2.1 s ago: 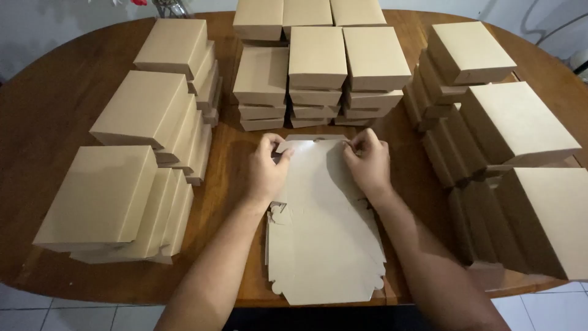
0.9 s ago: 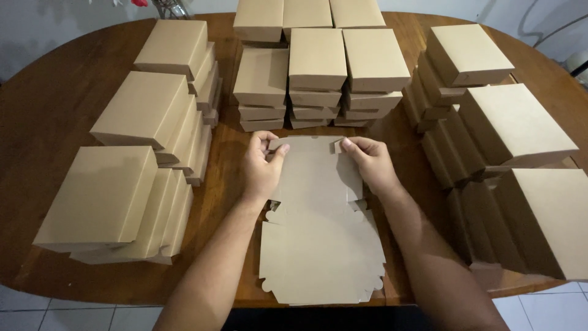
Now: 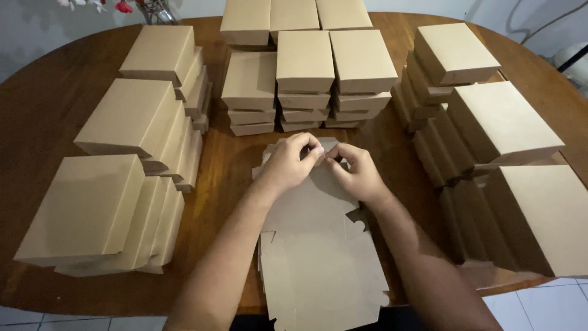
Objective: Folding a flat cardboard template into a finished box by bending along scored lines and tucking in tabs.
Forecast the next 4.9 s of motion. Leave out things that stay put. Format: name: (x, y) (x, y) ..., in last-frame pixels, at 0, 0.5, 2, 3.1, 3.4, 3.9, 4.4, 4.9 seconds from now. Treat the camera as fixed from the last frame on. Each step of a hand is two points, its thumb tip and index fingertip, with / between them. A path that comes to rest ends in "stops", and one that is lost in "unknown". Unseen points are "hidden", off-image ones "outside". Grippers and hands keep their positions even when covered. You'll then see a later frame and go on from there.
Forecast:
flat cardboard box template: (314, 226) (309, 231) (303, 218) (307, 216) (310, 214) (304, 219) (305, 219) (311, 215)
left hand: (321, 151)/(322, 154) (325, 154)/(322, 155) (259, 145)/(261, 144) (278, 152)/(277, 161) (277, 156)/(278, 159) (271, 148)/(271, 166) (273, 148)/(268, 169) (278, 155)/(272, 169)
right hand: (327, 160)/(327, 164) (330, 161)/(332, 168) (339, 154)/(337, 161) (335, 146)/(338, 162) (336, 143)/(339, 160) (330, 149)/(335, 162) (319, 164)/(336, 159) (316, 163)/(334, 156)

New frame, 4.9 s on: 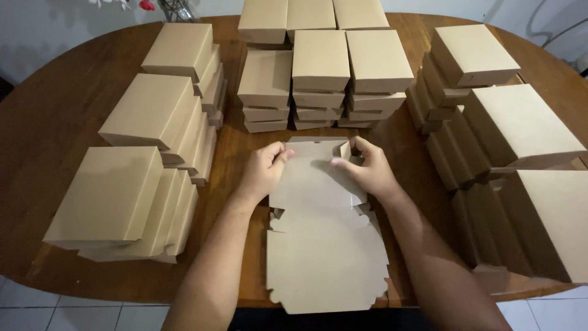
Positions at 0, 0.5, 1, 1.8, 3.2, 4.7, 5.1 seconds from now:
left hand: (291, 153)/(284, 166) (304, 161)/(291, 163) (286, 164)/(289, 152) (306, 180)/(310, 171) (319, 204)/(317, 168) (298, 189)/(287, 177) (287, 160)/(278, 149)
right hand: (327, 161)/(346, 155) (333, 152)/(347, 155) (346, 162)/(345, 149) (344, 183)/(333, 178) (328, 185)/(324, 175) (336, 182)/(341, 173) (344, 161)/(347, 150)

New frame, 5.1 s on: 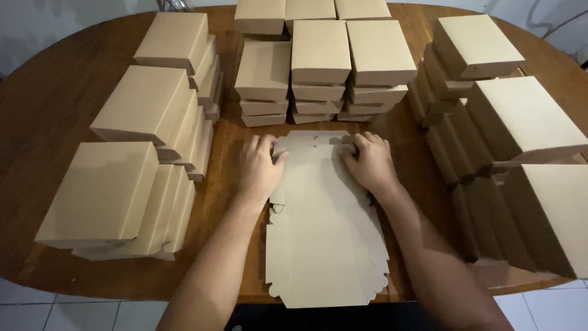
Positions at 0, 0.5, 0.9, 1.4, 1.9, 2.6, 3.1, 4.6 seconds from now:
left hand: (286, 155)/(276, 143) (332, 190)/(316, 162) (332, 195)/(321, 162) (330, 197)/(321, 167) (339, 184)/(343, 158) (345, 186)/(340, 160) stops
right hand: (344, 156)/(347, 144) (359, 175)/(369, 170) (350, 179)/(366, 170) (354, 170)/(360, 161) (356, 180)/(339, 171) (350, 180)/(347, 162) (360, 217)/(356, 198) (342, 197)/(351, 174)

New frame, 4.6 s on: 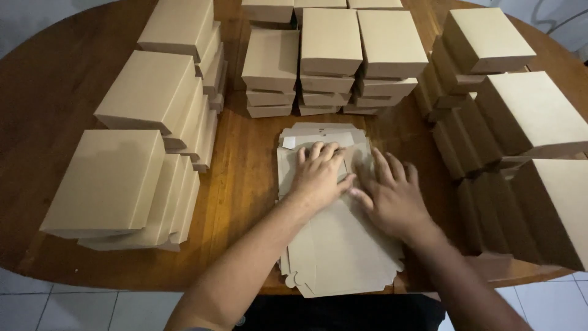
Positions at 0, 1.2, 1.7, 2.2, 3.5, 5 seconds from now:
flat cardboard box template: (331, 200) (330, 187) (326, 195) stops
left hand: (350, 180)/(344, 154) (304, 160)/(277, 149) (305, 169)/(305, 148) (323, 196)/(314, 178) (294, 186)/(294, 157) (300, 166)/(292, 147)
right hand: (348, 190)/(356, 167) (367, 147)/(369, 130) (360, 161)/(357, 141) (312, 163)/(305, 154) (300, 177)/(302, 147) (304, 179)/(309, 136)

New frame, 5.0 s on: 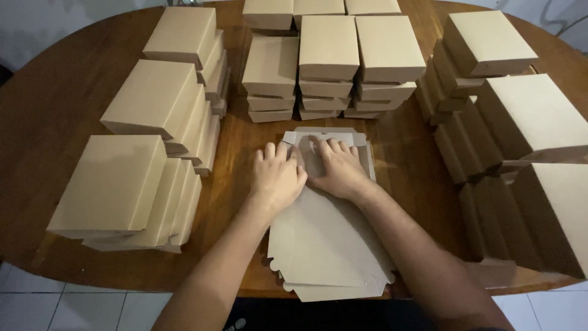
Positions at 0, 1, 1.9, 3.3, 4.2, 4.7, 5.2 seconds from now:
flat cardboard box template: (326, 200) (326, 191) (327, 184) (330, 191) (328, 200) stops
left hand: (301, 170)/(294, 151) (282, 153)/(282, 143) (300, 178)/(285, 142) (300, 184)/(303, 175) (308, 207)/(309, 186) (316, 206)/(316, 176) (315, 205)/(295, 177)
right hand: (306, 183)/(311, 140) (342, 169)/(355, 154) (346, 165)/(354, 151) (358, 182)/(347, 171) (319, 219)/(310, 171) (320, 214)/(328, 163) (320, 210)/(352, 159)

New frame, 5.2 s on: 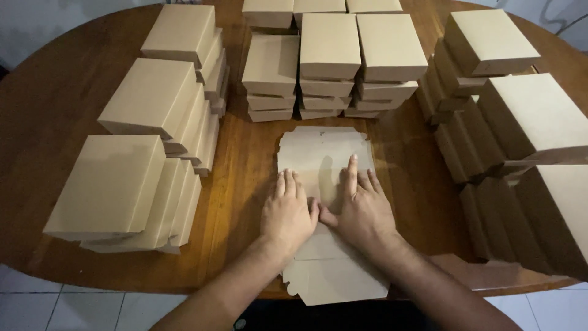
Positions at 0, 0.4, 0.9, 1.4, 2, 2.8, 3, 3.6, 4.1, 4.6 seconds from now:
flat cardboard box template: (328, 200) (328, 200) (328, 199) (328, 199) (328, 200) (328, 200) (329, 200) (330, 191) (327, 180) (327, 183)
left hand: (315, 204)/(295, 176) (314, 207)/(307, 184) (314, 205)/(299, 175) (307, 194)/(296, 174) (311, 195)/(314, 173) (295, 195)/(294, 177) (285, 191)/(289, 175) (273, 186)/(288, 175) (268, 159)/(273, 158) (312, 199)/(313, 176)
right hand: (319, 209)/(352, 159) (319, 215)/(332, 161) (319, 209)/(347, 155) (327, 194)/(362, 154) (321, 206)/(317, 154) (334, 183)/(341, 153) (357, 175)/(356, 162) (375, 176)/(354, 161) (366, 152)/(367, 163) (365, 160)/(383, 165)

